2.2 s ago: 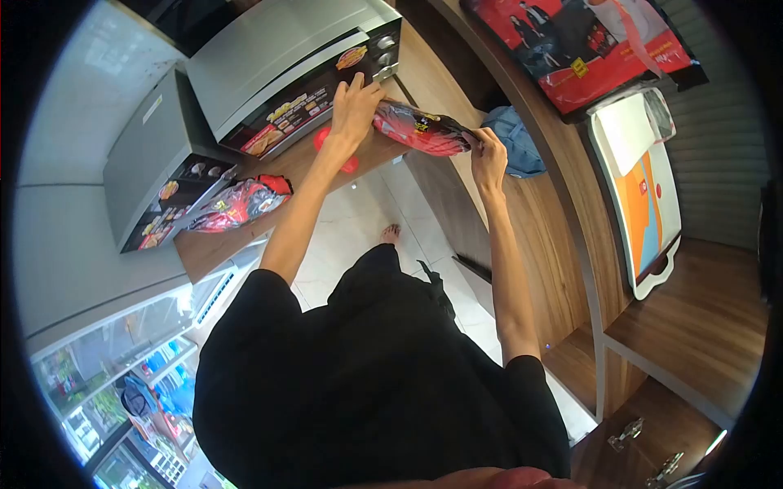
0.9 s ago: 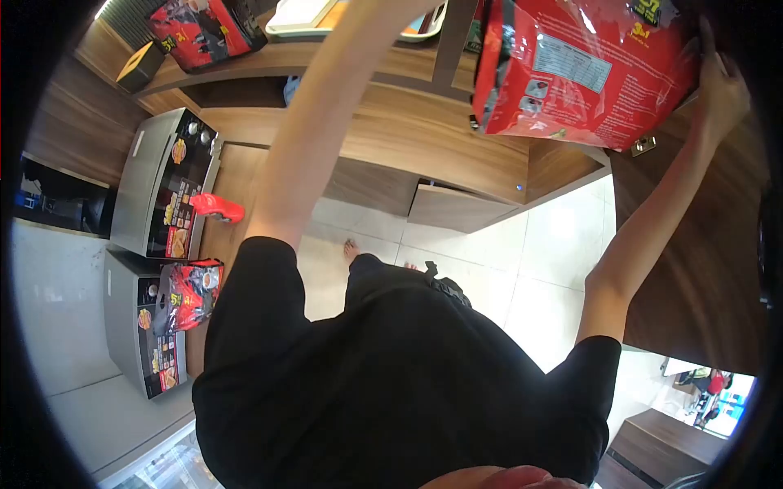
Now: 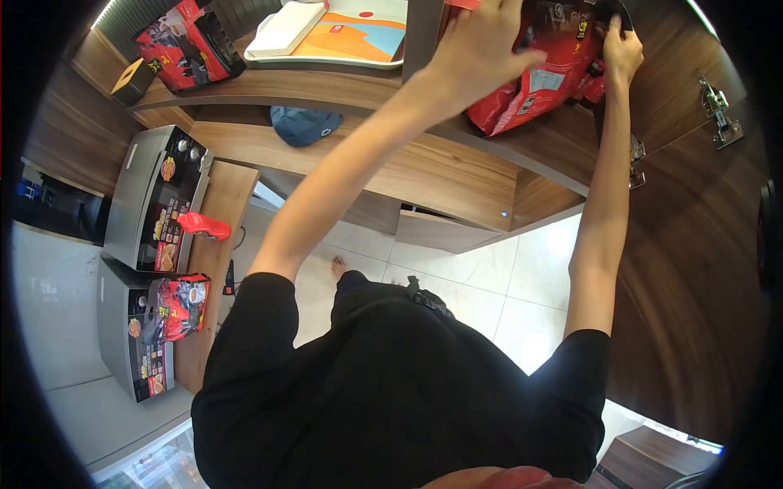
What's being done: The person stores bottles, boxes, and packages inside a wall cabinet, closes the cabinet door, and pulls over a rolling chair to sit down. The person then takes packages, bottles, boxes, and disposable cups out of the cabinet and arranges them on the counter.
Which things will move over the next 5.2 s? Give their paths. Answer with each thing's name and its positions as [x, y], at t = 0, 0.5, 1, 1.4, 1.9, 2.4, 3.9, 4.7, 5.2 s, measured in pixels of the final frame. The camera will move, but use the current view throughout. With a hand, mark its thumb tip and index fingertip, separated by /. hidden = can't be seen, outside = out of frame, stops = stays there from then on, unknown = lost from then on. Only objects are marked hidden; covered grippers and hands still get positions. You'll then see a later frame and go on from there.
red and black coffee bag: [548, 67] [570, 84] [546, 66] [544, 52] [541, 59] [533, 72] stops
red sauce bottle: [204, 226] [204, 226] [204, 226] [204, 226] [204, 226] [204, 226] [254, 259] [568, 186] [609, 138]
left hand: [542, 44]/[526, 5] [534, 159]/[508, 98] [499, 112]/[480, 77] [498, 101]/[484, 94] [490, 136]/[479, 124] [306, 287]/[293, 288] [269, 280]/[242, 252] [560, 234]/[554, 150] [593, 163]/[576, 116]
right hand: [608, 14]/[610, 22] [588, 104]/[580, 80] [535, 111]/[558, 95] [515, 95]/[525, 97] [520, 110]/[519, 111] [413, 210]/[409, 213] [229, 274]/[235, 243] [516, 238]/[560, 221] [565, 162]/[609, 169]

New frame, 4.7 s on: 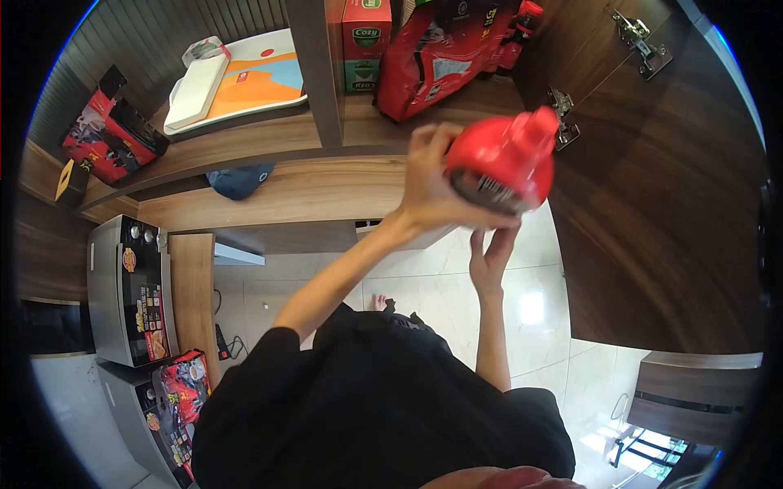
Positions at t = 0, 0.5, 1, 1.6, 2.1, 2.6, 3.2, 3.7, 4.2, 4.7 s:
red and black coffee bag: [182, 397] [182, 397] [182, 397] [182, 397] [182, 397] [187, 388] [302, 324] [476, 94] [469, 79] [476, 95]
red sauce bottle: [502, 165] [531, 103] [537, 77] stops
left hand: [505, 216]/[476, 139] [521, 134]/[493, 93] [510, 125]/[503, 107] [318, 329]/[310, 325] [188, 421]/[186, 430] [188, 416]/[189, 418] [230, 324]/[225, 318] [472, 144]/[411, 81] [469, 160]/[399, 109] [469, 152]/[415, 114]
right hand: [467, 229]/[505, 199] [494, 140]/[539, 133] [480, 138]/[498, 117] [427, 213]/[439, 196] [216, 366]/[199, 347] [182, 368]/[181, 364] [379, 237]/[387, 215] [533, 45]/[538, 37] [484, 122]/[506, 99] [491, 175]/[501, 154]

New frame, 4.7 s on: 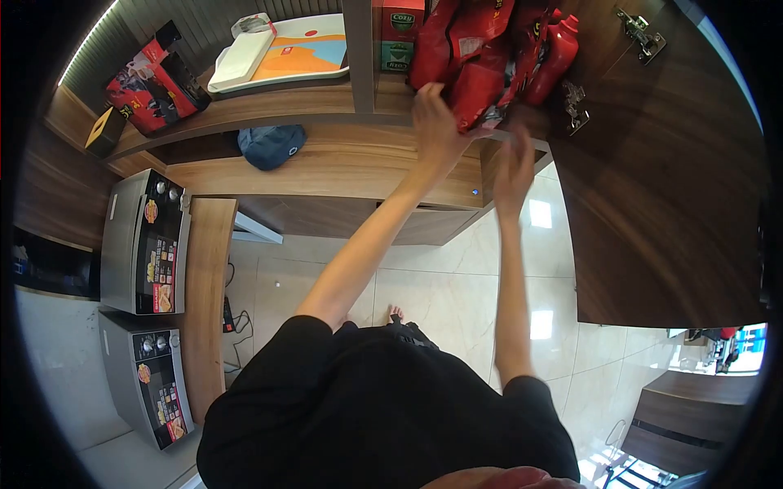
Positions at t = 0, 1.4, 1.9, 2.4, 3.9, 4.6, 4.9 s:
red and black coffee bag: [495, 76] [492, 51] [498, 60] [501, 74] [501, 74] hidden hidden
dark wooden cabinet door: [663, 189] [663, 189] [663, 189] [674, 194] [547, 144] [547, 144] [526, 144]
left hand: [488, 127]/[441, 87] [462, 109]/[434, 78] [467, 123]/[443, 95] [360, 291]/[350, 279] [293, 326]/[290, 327] [419, 353]/[412, 348] [491, 232]/[475, 226]
right hand: [507, 149]/[517, 132] [458, 86]/[521, 66] [477, 93]/[527, 75] [588, 314]/[592, 304] [432, 379]/[436, 377] [486, 400]/[486, 398] [487, 411]/[487, 408]

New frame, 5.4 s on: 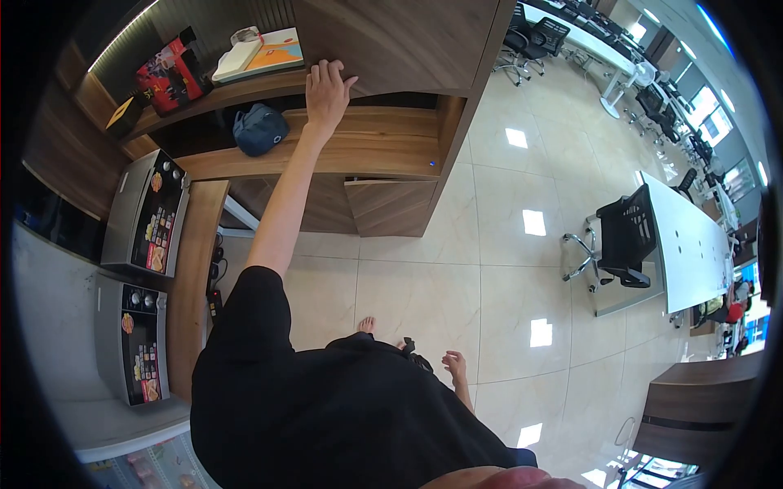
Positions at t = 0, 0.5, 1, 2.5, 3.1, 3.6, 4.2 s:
dark wooden cabinet door: [394, 43] [421, 90] stops
black rolling office chair: [621, 238] [621, 238] [621, 238] [639, 239] [634, 239] [623, 245] [612, 260]
left hand: [356, 77]/[341, 68] [377, 243]/[366, 237] [365, 285]/[360, 285] [650, 221]/[656, 222] [645, 227]/[648, 229] [637, 246]/[640, 248] [626, 281]/[630, 272]
right hand: [445, 355]/[446, 351] [443, 354]/[445, 352] [464, 357]/[463, 358] [598, 317]/[595, 319] [580, 327]/[578, 328] [576, 347]/[574, 347] [550, 379]/[548, 378]

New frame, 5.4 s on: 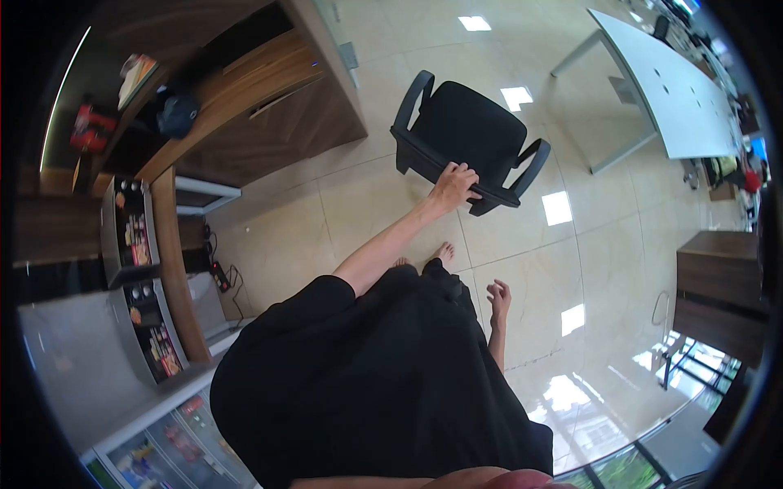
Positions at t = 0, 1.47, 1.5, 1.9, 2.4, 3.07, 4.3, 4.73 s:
black rolling office chair: [465, 141] [284, 253] [281, 255] [260, 273] [255, 263] [275, 248] [243, 229] [236, 225]
left hand: [479, 197]/[475, 184] [299, 304]/[289, 301] [296, 305]/[287, 303] [260, 311]/[263, 317] [244, 309]/[246, 316] [308, 258]/[305, 265] [219, 248]/[219, 255] [208, 247]/[217, 257]
right hand: [494, 283]/[495, 279] [438, 307]/[440, 301] [436, 305]/[437, 299] [407, 293]/[410, 286] [407, 248]/[410, 242] [401, 155]/[403, 154] [311, 184]/[320, 186] [311, 193]/[318, 198]

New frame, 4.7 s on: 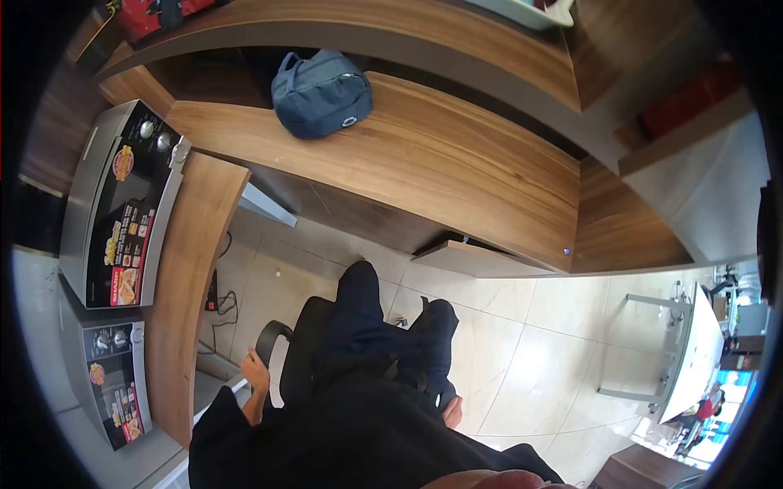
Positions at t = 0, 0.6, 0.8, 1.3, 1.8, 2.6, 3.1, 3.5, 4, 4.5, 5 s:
red and black coffee bag: hidden hidden hidden hidden [726, 268] [726, 268] [726, 268] [711, 233] [717, 229] [693, 335] [537, 353]
dark wooden cabinet door: [707, 196] [707, 196] [707, 196] [737, 194] hidden [726, 402] [718, 407] stops
black rolling office chair: [308, 342] [307, 330] [305, 324] [433, 439] stops
left hand: [249, 347]/[255, 359] [249, 343]/[254, 350] [249, 334]/[249, 335] [367, 298]/[360, 291] [359, 299]/[364, 300] [481, 302]/[474, 293] [684, 238]/[692, 190] [710, 230]/[707, 132] [714, 246]/[719, 173] [667, 348]/[701, 290] [490, 360]/[503, 332]
right hand: [456, 398]/[452, 398] [445, 400]/[441, 401] [445, 399]/[445, 400] [664, 246]/[645, 196] [656, 394]/[651, 387] [635, 469]/[647, 455] [652, 442]/[655, 438] [681, 271]/[685, 253] [711, 233]/[723, 211] [721, 316]/[720, 265] [546, 348]/[567, 321]

